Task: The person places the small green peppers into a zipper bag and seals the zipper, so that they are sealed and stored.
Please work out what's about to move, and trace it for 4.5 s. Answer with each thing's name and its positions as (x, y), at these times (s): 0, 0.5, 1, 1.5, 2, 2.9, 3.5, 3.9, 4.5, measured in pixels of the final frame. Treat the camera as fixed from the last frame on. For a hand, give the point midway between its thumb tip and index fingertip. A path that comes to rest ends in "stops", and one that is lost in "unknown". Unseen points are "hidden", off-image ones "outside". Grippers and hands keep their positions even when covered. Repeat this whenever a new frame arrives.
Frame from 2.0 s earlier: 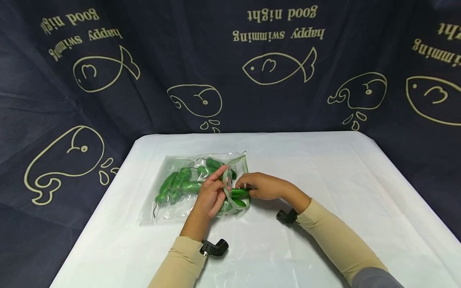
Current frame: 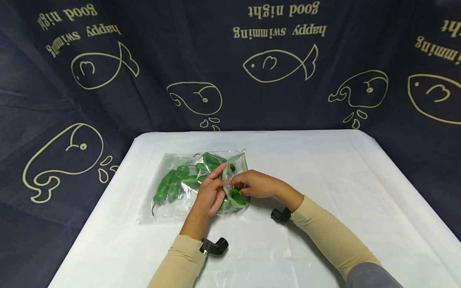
small green pepper: (235, 193) (234, 192) (234, 191) (232, 191) (198, 190) (206, 193) stops
left hand: (226, 173) (227, 173) (227, 172) (227, 173) (227, 173) (229, 173) (239, 178) (255, 198) (264, 225)
right hand: (236, 192) (237, 193) (238, 193) (238, 193) (235, 194) (246, 158) stops

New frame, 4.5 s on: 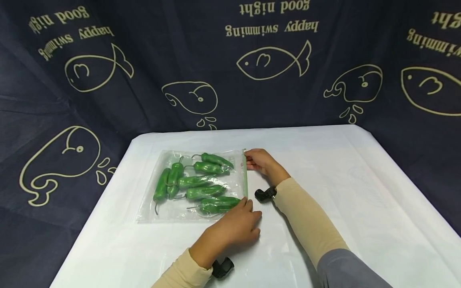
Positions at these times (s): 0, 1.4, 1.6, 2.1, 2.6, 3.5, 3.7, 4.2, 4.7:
left hand: (261, 222) (244, 150) (243, 151) (243, 151) stops
right hand: (244, 156) (244, 157) (244, 157) (244, 155) (243, 155) (243, 157) (243, 159) (243, 162) (243, 166)

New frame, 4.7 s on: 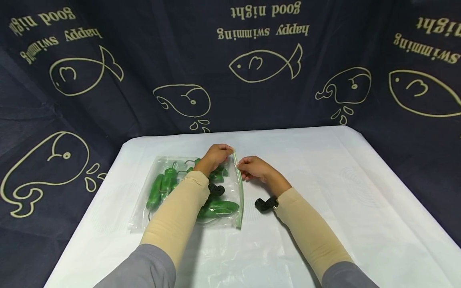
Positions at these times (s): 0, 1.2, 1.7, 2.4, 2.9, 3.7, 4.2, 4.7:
right hand: (237, 168) (238, 174) (239, 178) (239, 183) (241, 187) (243, 192) (244, 194) (246, 197)

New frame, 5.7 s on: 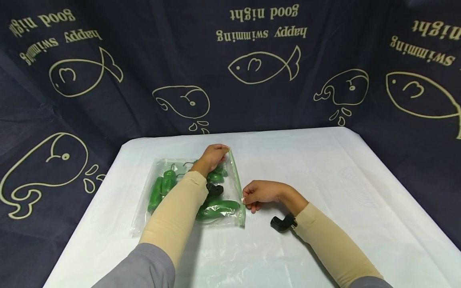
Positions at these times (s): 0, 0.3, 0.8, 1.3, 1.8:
right hand: (247, 205) (248, 207) (249, 213) (251, 221) (252, 223)

